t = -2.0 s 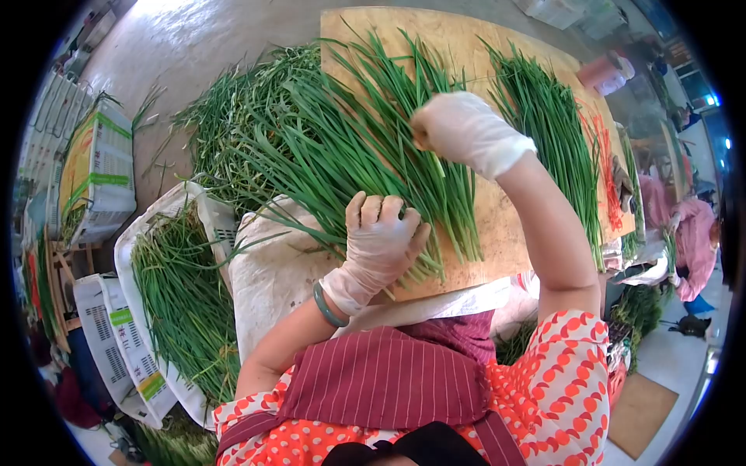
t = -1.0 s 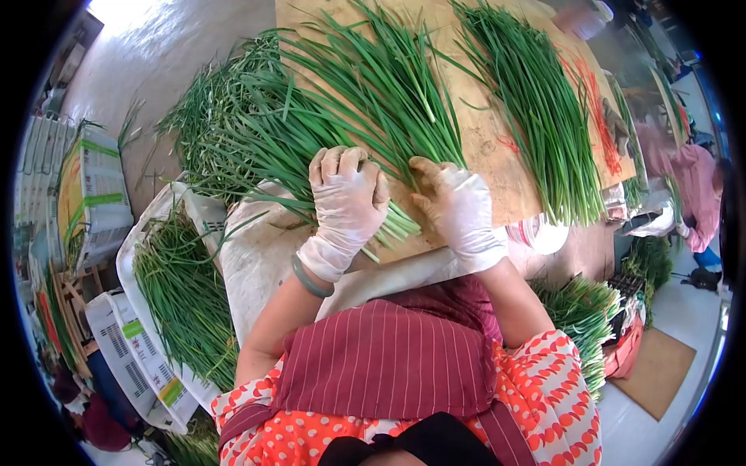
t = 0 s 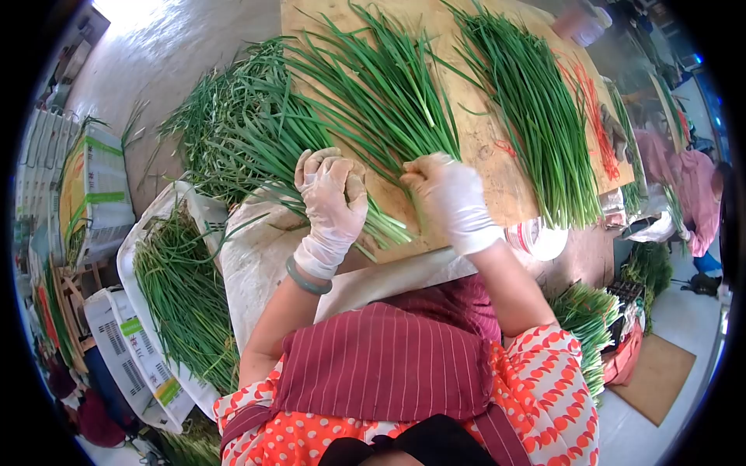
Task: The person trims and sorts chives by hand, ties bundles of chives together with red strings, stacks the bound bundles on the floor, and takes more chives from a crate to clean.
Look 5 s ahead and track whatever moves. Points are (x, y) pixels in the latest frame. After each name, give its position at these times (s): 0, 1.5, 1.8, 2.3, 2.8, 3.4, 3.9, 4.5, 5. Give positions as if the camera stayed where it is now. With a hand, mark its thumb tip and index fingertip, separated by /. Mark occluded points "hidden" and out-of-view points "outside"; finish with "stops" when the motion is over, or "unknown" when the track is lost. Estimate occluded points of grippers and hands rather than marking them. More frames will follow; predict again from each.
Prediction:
loose bunch of chives: (303, 157) (293, 150) (291, 148) (299, 155) (296, 152) (310, 157) (314, 149) (323, 153) (309, 155)
left hand: (347, 176)/(354, 170) (346, 170)/(355, 161) (349, 171)/(356, 161) (364, 171)/(370, 140) (364, 172)/(356, 145) (402, 195)/(411, 165) (392, 188)/(411, 158) (384, 189)/(407, 169) (378, 185)/(401, 158)
right hand: (411, 177)/(415, 169) outside (425, 114)/(450, 105) (418, 184)/(424, 178) (409, 187)/(417, 178) (458, 162)/(464, 153) (405, 190)/(420, 186) (485, 185)/(490, 166) (427, 187)/(452, 151)

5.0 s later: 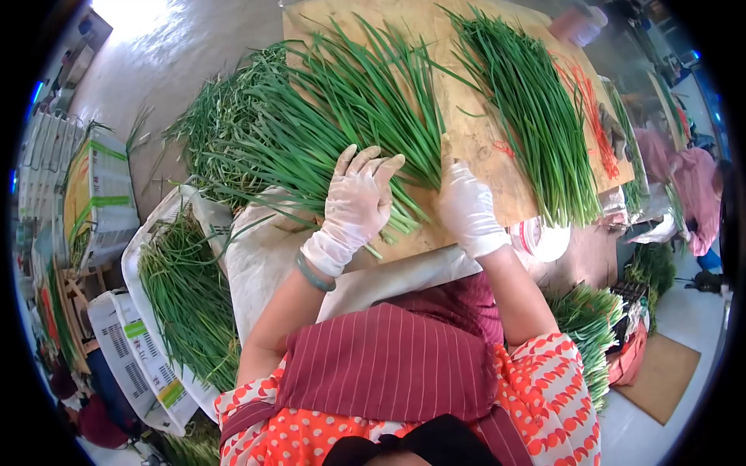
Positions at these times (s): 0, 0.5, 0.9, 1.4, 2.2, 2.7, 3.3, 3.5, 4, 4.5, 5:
handful of chives: (390, 114) (369, 86) (322, 112) (321, 127) (274, 61) (344, 37) (249, 76) (284, 76) (421, 104) (306, 28) (355, 105)
loose bunch of chives: (312, 157) (310, 153) (282, 162) hidden hidden hidden hidden hidden hidden hidden hidden
left hand: (379, 186)/(400, 159) (369, 179)/(388, 153) (359, 174)/(371, 140) (339, 209)/(335, 174) (316, 91)/(310, 67) (367, 130)/(335, 69) (262, 72)/(268, 59) (297, 80)/(305, 64) (374, 209)/(383, 175) (335, 164)/(349, 147) (402, 144)/(422, 139)
right hand: (427, 188)/(451, 152) (413, 175)/(435, 129) (370, 227)/(398, 143) (411, 164)/(406, 126) (316, 189)/(351, 76) (338, 146)/(347, 76) (343, 184)/(338, 124) (349, 211)/(344, 153) (470, 201)/(471, 171) (353, 80)/(361, 76) (435, 192)/(430, 162)

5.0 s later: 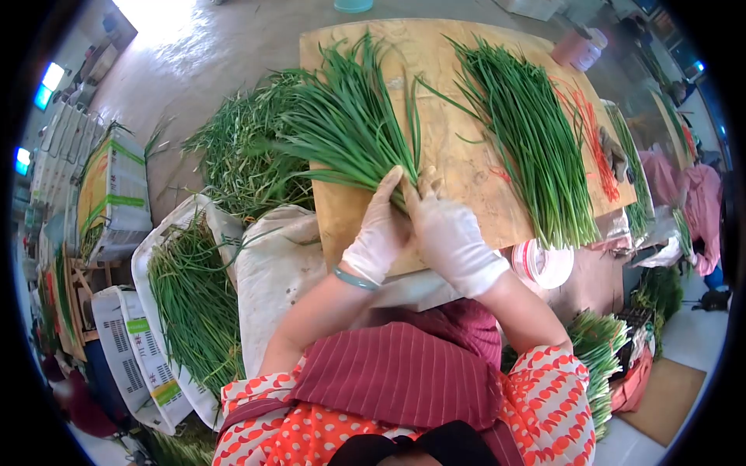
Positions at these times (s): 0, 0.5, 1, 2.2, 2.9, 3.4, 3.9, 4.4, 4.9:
handful of chives: (359, 130) (364, 144) (350, 153) (340, 159) (339, 161) (319, 160) (268, 164) (358, 132) (395, 141)
left hand: (398, 166)/(418, 162) (381, 185)/(408, 176) (371, 215)/(386, 201) (344, 227)/(368, 209) (334, 229)/(366, 205) (297, 237)/(312, 227) (335, 195)/(336, 191) (414, 218)/(425, 217) (402, 149)/(403, 138)
right hand: (427, 212)/(424, 184) (413, 238)/(405, 218) (388, 160)/(381, 132) (405, 140)/(404, 139) (420, 137)/(426, 136) (392, 53)/(397, 48) (341, 157)/(343, 137) (397, 190)/(391, 188) (421, 228)/(407, 222)

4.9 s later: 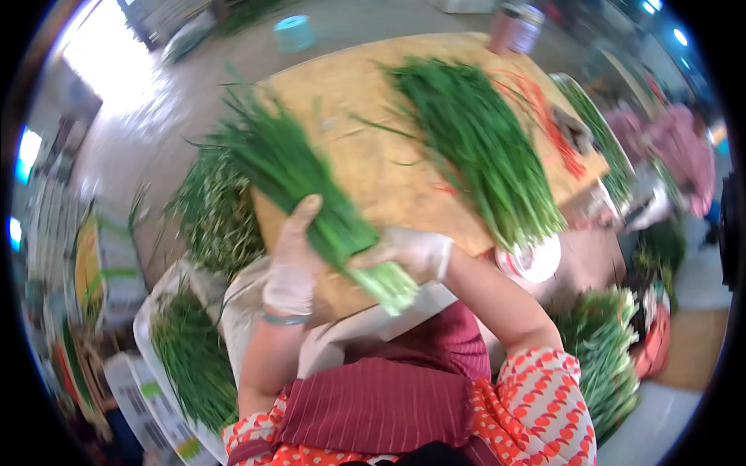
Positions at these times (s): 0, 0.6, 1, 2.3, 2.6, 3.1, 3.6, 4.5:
handful of chives: (312, 192) (334, 60) (500, 126) hidden hidden hidden hidden hidden
red string: (445, 189) (445, 189) (445, 189) (445, 189) (445, 189) (445, 189) (550, 155) (465, 168)
left hand: (314, 201)/(321, 187) (393, 109)/(379, 94) (496, 104)/(491, 106) (515, 233)/(495, 196) (513, 224)/(494, 190) (518, 224)/(508, 203) (516, 223)/(521, 206) (478, 180)/(471, 170)
right hand: (353, 268)/(347, 262) (362, 177)/(377, 130) (509, 180)/(517, 159) (504, 193)/(533, 147) (507, 173)/(521, 126) (442, 161)/(436, 155) (441, 173)/(441, 174) (489, 164)/(488, 161)

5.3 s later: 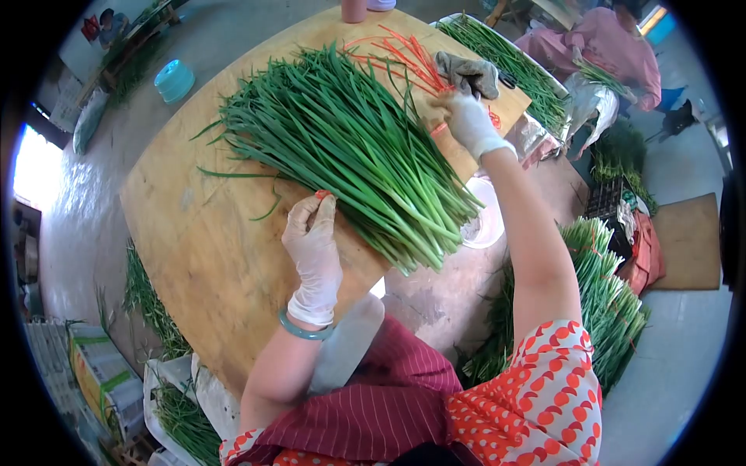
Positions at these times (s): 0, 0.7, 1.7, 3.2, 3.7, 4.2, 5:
large bundle of chives: (344, 151) (344, 151) (315, 184) (241, 221) (239, 225) stops
red string: (322, 195) (317, 196) (252, 212) (201, 262) stops
left hand: (327, 201)/(325, 196) (328, 201)/(325, 196) (255, 215)/(257, 207) (204, 266)/(207, 265) (203, 271)/(202, 268) (203, 275)/(200, 273) (199, 268)/(205, 263)
right hand: (442, 115)/(432, 103) (431, 129)/(426, 122) (381, 180)/(377, 175) (218, 268)/(202, 264) (223, 266)/(206, 258) (220, 267)/(207, 258) (215, 272)/(203, 266)

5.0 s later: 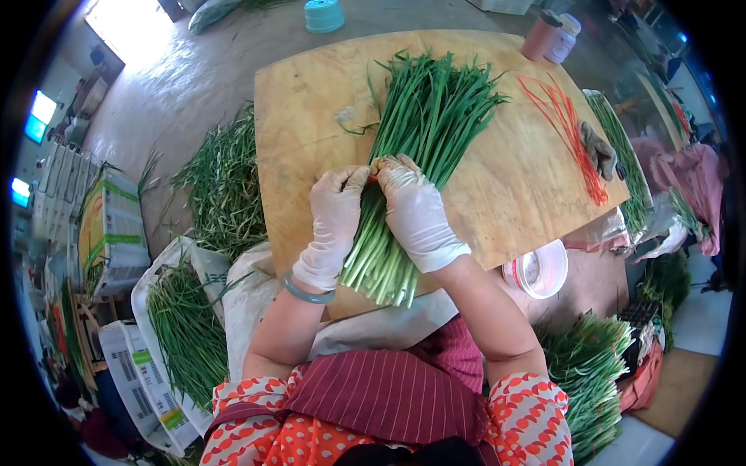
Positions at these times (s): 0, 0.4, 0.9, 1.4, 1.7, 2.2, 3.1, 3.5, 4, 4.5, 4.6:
large bundle of chives: (410, 163) (416, 161) (423, 162) (362, 167) (327, 214) (324, 222) (318, 212) (308, 219) (291, 224) (237, 110) (252, 86)
red string: (373, 174) (388, 181) (407, 189) (354, 195) (376, 206) (382, 191) (361, 209) (373, 216) (368, 211) (313, 233) (298, 218)
left hand: (363, 174)/(369, 173) (370, 173)/(374, 177) (401, 188)/(399, 181) (390, 247)/(336, 201) (369, 282)/(354, 215) (383, 202)/(372, 179) (372, 226)/(353, 156) (375, 237)/(349, 173) (368, 278)/(369, 248) (266, 188)/(237, 140) (262, 166)/(202, 108)
right hand: (387, 185)/(378, 173) (382, 192)/(398, 179) (400, 192)/(410, 189) (377, 175)/(378, 182) (372, 196)/(381, 196) (382, 159)/(377, 163) (366, 220)/(380, 227) (357, 161)/(363, 147) (323, 189)/(338, 166) (273, 205)/(294, 95) (258, 181)/(290, 78)

